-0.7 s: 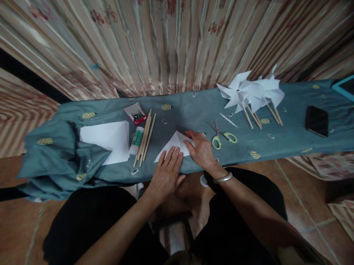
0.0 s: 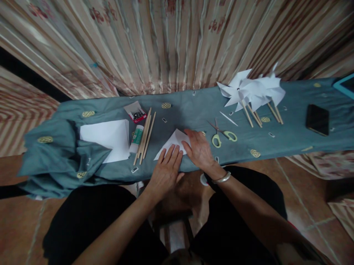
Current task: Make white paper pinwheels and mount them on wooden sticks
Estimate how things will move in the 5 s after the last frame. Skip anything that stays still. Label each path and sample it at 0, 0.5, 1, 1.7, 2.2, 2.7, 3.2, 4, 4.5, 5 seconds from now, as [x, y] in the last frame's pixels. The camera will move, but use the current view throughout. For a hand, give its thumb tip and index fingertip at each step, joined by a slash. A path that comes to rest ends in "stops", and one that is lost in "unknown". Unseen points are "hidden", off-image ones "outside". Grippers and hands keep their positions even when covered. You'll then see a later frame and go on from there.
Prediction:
white square paper sheet: [175, 143] [177, 143] [180, 145] [181, 145] [180, 145] [181, 145] [211, 125] [183, 145] [179, 151] [177, 148]
left hand: [183, 171]/[183, 152] [181, 171]/[182, 152] [168, 175]/[170, 156] [162, 177]/[163, 158] [162, 176]/[164, 158] [163, 174]/[165, 157] [181, 167]/[183, 148] [178, 158]/[182, 156] [171, 168]/[175, 165] [169, 164]/[174, 148]
right hand: [183, 141]/[183, 131] [188, 146]/[191, 131] [199, 144]/[202, 131] [213, 146]/[207, 132] [202, 148]/[199, 144] [201, 148]/[199, 147] [218, 141]/[216, 142] [185, 178]/[182, 156] [196, 163]/[189, 160] [185, 144]/[184, 141]

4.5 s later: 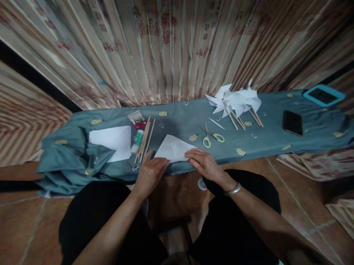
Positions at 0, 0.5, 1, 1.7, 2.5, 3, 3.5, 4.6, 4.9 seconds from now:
white square paper sheet: [174, 150] [172, 147] [169, 147] [170, 146] [168, 146] [169, 145] [168, 145] [172, 146] [172, 146]
left hand: [167, 164]/[171, 163] [165, 160]/[169, 146] [176, 171]/[175, 154] [177, 170]/[174, 152] [174, 168]/[174, 152] [172, 168]/[174, 153] [172, 168]/[174, 153] [172, 168]/[173, 152] [166, 171]/[170, 155]
right hand: [188, 159]/[183, 158] [180, 145]/[179, 143] [179, 144]/[178, 141] [179, 143]/[179, 140] [175, 148]/[177, 137] [175, 150]/[177, 137] [177, 150]/[178, 137] [187, 147]/[189, 135] [189, 145]/[192, 134]

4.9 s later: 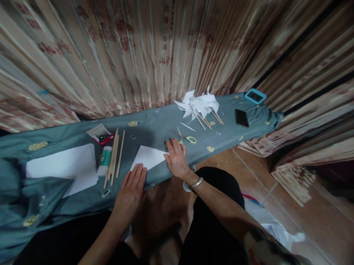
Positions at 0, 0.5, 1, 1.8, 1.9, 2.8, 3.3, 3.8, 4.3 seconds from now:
white square paper sheet: [148, 158] [145, 161] [147, 160] [147, 159] [146, 159] [148, 160] [152, 167] [146, 158] [138, 151]
left hand: [145, 187]/[147, 169] [133, 204]/[136, 184] [133, 202]/[135, 183] [137, 198]/[137, 180] [138, 196]/[136, 178] [133, 171]/[140, 170] [143, 180]/[142, 168] [140, 175]/[133, 160] [133, 166]/[126, 155]
right hand: [166, 154]/[167, 142] [166, 154]/[166, 143] [174, 153]/[167, 142] [161, 156]/[163, 147] [160, 159]/[162, 150] [169, 158]/[164, 160] [172, 156]/[167, 161] [182, 145]/[186, 138] [180, 145]/[181, 142]

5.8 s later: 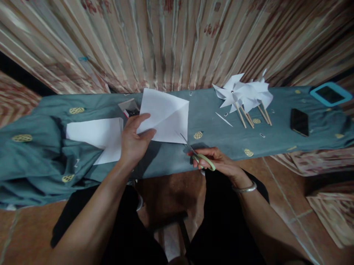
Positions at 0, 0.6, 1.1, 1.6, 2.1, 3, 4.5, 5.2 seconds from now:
white square paper sheet: [164, 116] [166, 118] [165, 117] [169, 120] [172, 122] [175, 126] [163, 118] [182, 149]
green-handled scissors: [198, 155] [197, 155] [196, 156] [195, 155] [196, 155] [195, 155] [202, 154] [212, 139]
left hand: [154, 130]/[150, 116] [155, 131]/[151, 117] [154, 132]/[150, 117] [158, 134]/[154, 119] [161, 136]/[156, 122] [165, 139]/[160, 125] [154, 131]/[147, 117] [171, 146]/[163, 124]
right hand: [197, 163]/[187, 156] [197, 165]/[187, 157] [195, 166]/[188, 157] [195, 165]/[187, 156] [195, 164]/[188, 156] [194, 164]/[192, 160] [203, 166]/[194, 157] [201, 148]/[201, 138]

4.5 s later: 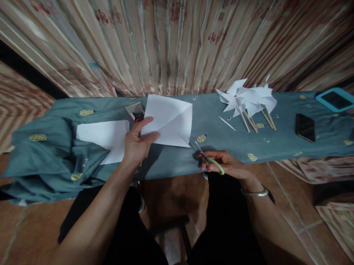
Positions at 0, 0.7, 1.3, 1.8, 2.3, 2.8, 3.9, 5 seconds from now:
white square paper sheet: [168, 121] [186, 152] [183, 135] [164, 127] [158, 120] [163, 124] [162, 124] [167, 125]
green-handled scissors: [205, 157] [214, 142] [210, 136] [199, 149] [183, 170] [181, 166] [181, 166] [182, 164]
left hand: [159, 133]/[152, 120] [175, 148]/[167, 127] [185, 147]/[184, 137] [167, 134]/[160, 127] [162, 128]/[155, 122] [166, 131]/[161, 126] [166, 131]/[159, 124] [167, 135]/[164, 131]
right hand: [206, 169]/[197, 160] [205, 151]/[204, 141] [197, 141]/[201, 134] [193, 154]/[188, 150] [179, 180]/[174, 176] [174, 174]/[173, 172] [174, 174]/[173, 172] [175, 172]/[175, 170]

